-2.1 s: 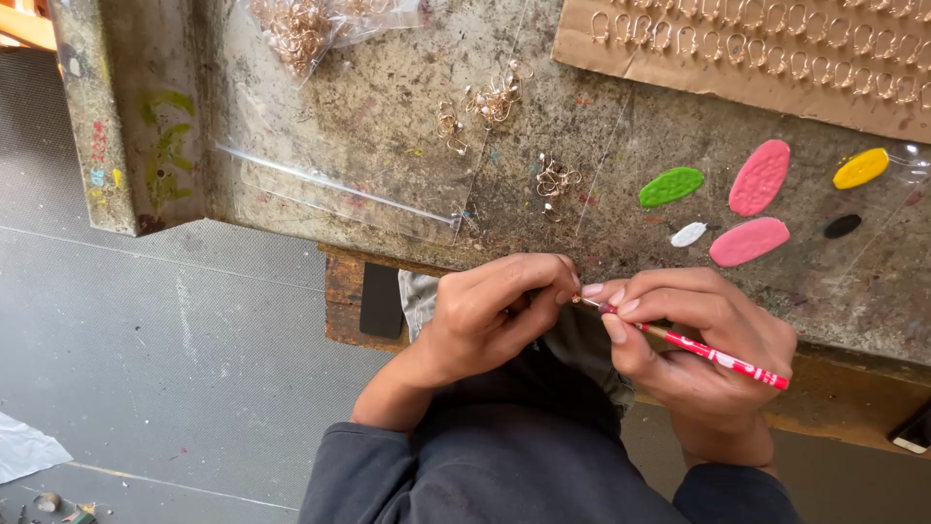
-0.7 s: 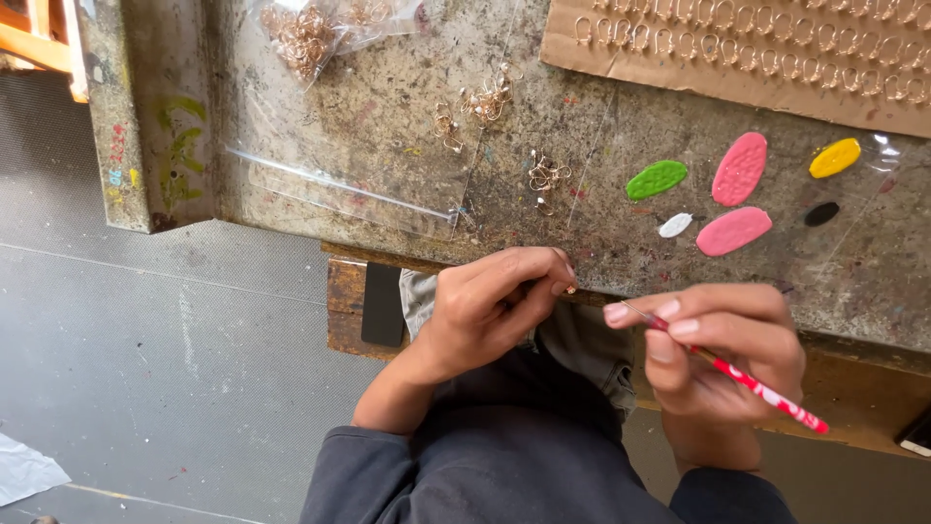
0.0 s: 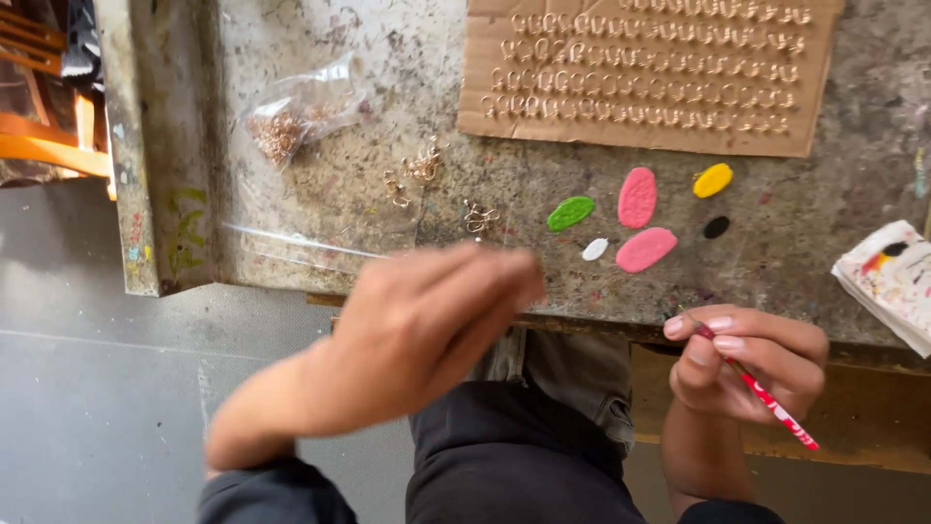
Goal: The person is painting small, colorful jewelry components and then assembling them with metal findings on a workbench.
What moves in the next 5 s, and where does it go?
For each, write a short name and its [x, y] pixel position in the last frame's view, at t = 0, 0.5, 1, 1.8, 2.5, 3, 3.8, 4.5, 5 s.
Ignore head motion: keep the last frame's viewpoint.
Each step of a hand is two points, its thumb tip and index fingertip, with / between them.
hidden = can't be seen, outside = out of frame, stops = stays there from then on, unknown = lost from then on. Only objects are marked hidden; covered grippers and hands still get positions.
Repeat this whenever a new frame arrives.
red fine-tipped paint tool: [756, 389] [746, 379] [747, 376] [761, 384] [763, 391] [860, 407] [840, 387] [808, 383] [725, 293]
small gold earring: hidden hidden hidden hidden hidden hidden hidden [473, 242] [535, 330]
right hand: [710, 341]/[734, 347] [701, 341]/[724, 346] [703, 340]/[726, 344] [715, 341]/[756, 350] [715, 344]/[748, 353] [823, 340]/[846, 364] [848, 344]/[861, 365] [804, 348]/[839, 363] [688, 250]/[709, 266]

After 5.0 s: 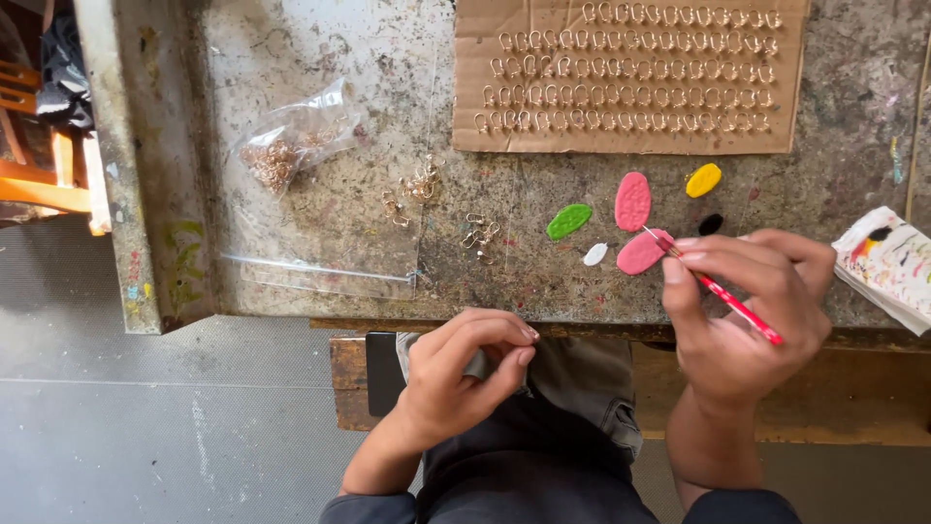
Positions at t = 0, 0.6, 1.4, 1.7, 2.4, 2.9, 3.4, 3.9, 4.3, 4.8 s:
red fine-tipped paint tool: [714, 287] [703, 272] [699, 273] [698, 273] [612, 347] [600, 340] stops
small gold earring: [534, 336] [527, 318] [526, 320] [525, 321] [517, 311] stops
left hand: [528, 349]/[522, 337] [518, 328]/[518, 324] [513, 320]/[515, 321] [513, 319]/[513, 320] [509, 314]/[506, 311] stops
right hand: [675, 247]/[697, 261] [667, 230]/[680, 243] [663, 232]/[682, 244] [663, 231]/[680, 243] [560, 333]/[573, 338] [545, 319]/[557, 324] stops

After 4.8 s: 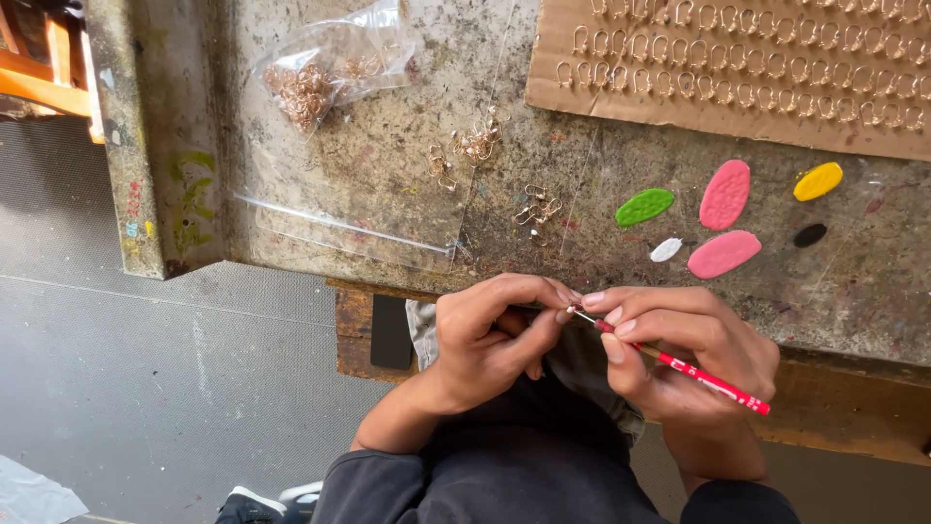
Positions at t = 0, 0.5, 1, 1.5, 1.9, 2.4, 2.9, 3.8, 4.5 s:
red fine-tipped paint tool: [672, 361] [674, 361] [674, 360] [674, 361] [674, 360] [676, 359] [643, 340] [635, 378] outside
small gold earring: [570, 309] [572, 308] [572, 309] [570, 308] [570, 307] [570, 309] [569, 316] [579, 361] [570, 332]
left hand: [559, 308]/[560, 306] [561, 309]/[561, 307] [561, 308]/[561, 306] [561, 308]/[561, 306] [560, 309]/[560, 306] [561, 308]/[561, 309] [564, 318]/[557, 314] [571, 353]/[572, 336] [559, 324]/[553, 328]
right hand: [609, 326]/[624, 332] [609, 325]/[623, 333] [608, 326]/[623, 333] [609, 325]/[624, 331] [608, 326]/[623, 332] [610, 325]/[624, 330] [593, 314]/[593, 304] [603, 331]/[584, 341] outside

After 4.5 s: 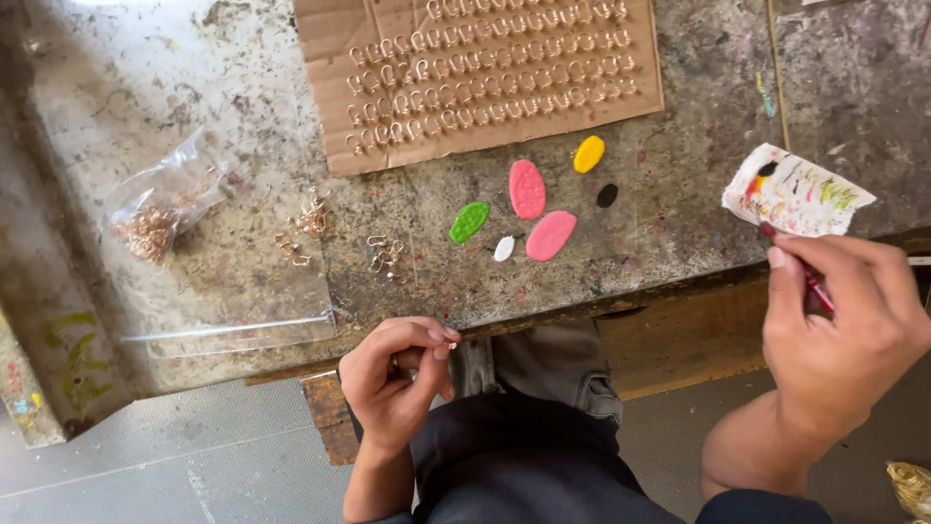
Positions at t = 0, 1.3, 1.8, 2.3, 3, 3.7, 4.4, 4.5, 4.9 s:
red fine-tipped paint tool: [797, 263] [704, 200] [699, 200] [567, 347] [527, 344] stops
small gold earring: [452, 344] [446, 330] [439, 328] [448, 327] stops
left hand: [442, 340]/[434, 346] [432, 324]/[437, 331] [429, 320]/[437, 328] [432, 322]/[437, 322] stops
right hand: [794, 242]/[790, 237] [649, 185]/[656, 187] [643, 184]/[653, 184] [522, 341]/[528, 340] [471, 332]/[481, 334] stops

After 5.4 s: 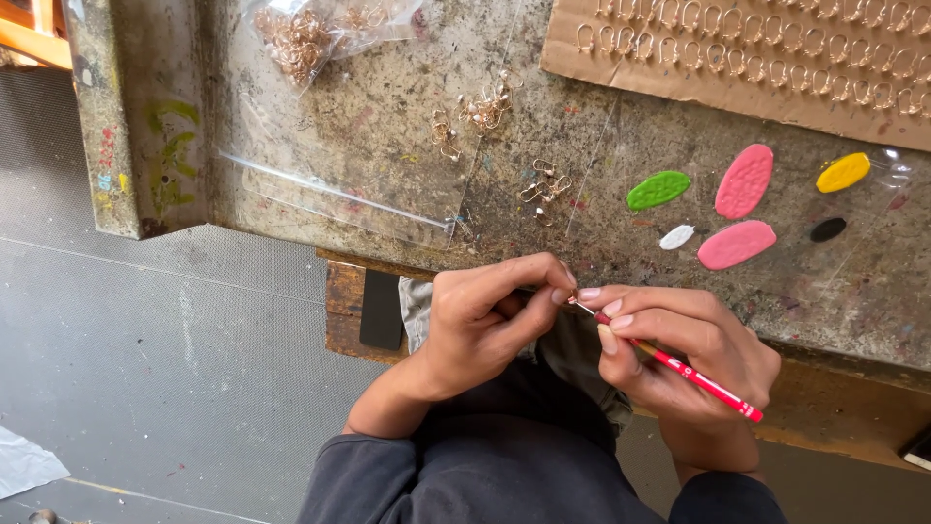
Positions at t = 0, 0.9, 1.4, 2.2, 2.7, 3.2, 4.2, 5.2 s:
red fine-tipped paint tool: [671, 361] outside outside outside [686, 380] [668, 369] [662, 367] [660, 368]
right hand: [604, 321]/[618, 326] [913, 303]/[926, 316] [907, 246]/[915, 258] [906, 260]/[922, 274] [620, 333]/[634, 343] [605, 326]/[618, 335] stops

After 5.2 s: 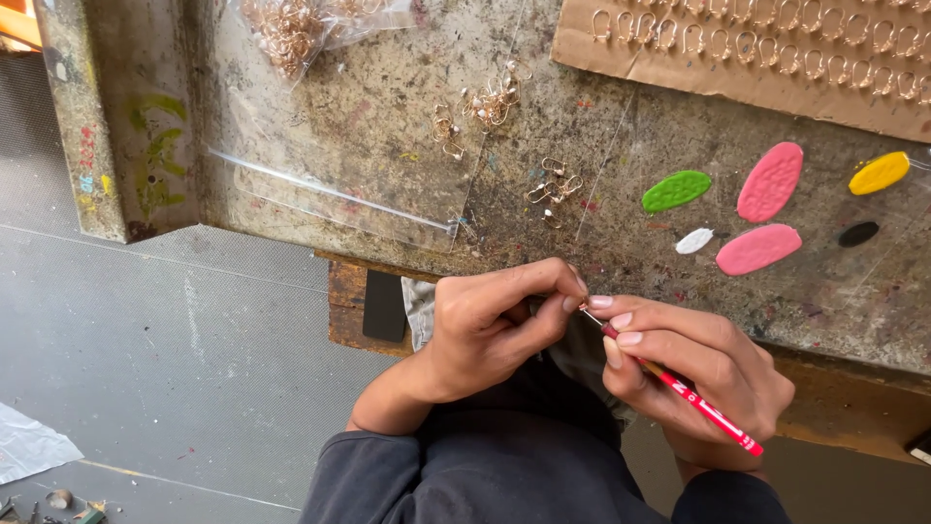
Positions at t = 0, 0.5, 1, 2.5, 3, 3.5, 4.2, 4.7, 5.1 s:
red fine-tipped paint tool: [672, 381] [672, 382] [673, 382] outside [724, 395] [690, 379] [683, 377] stops
right hand: [610, 339]/[626, 344] [612, 342]/[627, 343] [614, 343]/[626, 343] [930, 255]/outside [646, 342]/[664, 357] [617, 333]/[638, 341] stops

